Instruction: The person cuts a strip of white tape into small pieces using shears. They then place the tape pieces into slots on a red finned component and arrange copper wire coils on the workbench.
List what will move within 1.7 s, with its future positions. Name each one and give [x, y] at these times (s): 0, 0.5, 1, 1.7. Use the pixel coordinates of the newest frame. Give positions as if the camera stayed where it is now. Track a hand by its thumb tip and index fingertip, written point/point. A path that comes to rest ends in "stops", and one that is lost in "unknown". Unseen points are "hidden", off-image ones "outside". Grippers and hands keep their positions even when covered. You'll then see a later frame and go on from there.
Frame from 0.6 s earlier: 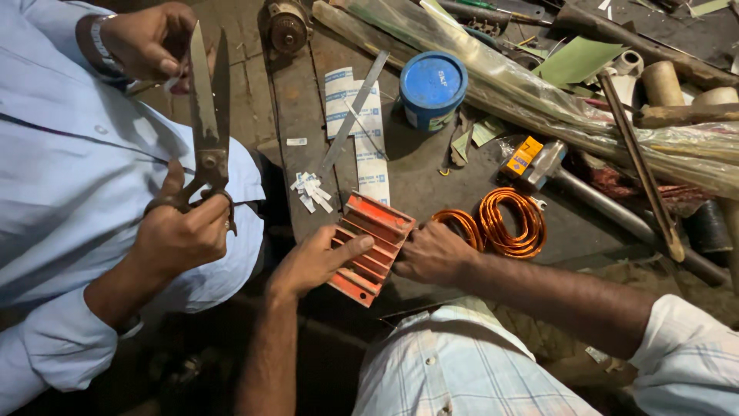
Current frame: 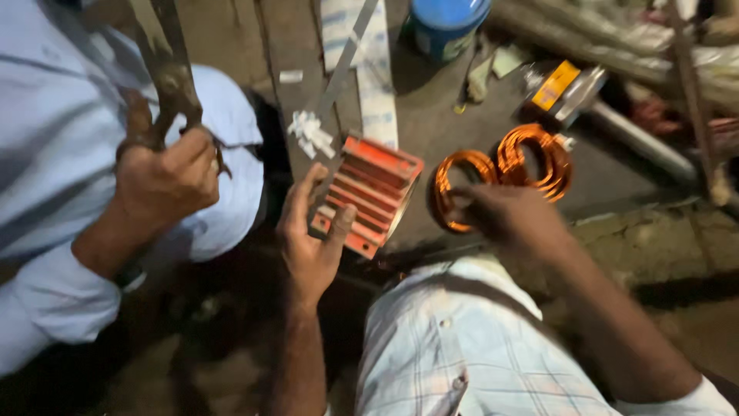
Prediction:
red finned motor housing: [367, 195] [366, 206] [364, 200] [358, 182]
left hand: [353, 212]/[318, 172] [400, 259]/[307, 216] [385, 238]/[306, 204] [374, 226]/[308, 174]
right hand: [464, 209]/[459, 199] [472, 235]/[473, 217] [462, 244]/[463, 226] [560, 139]/[577, 121]

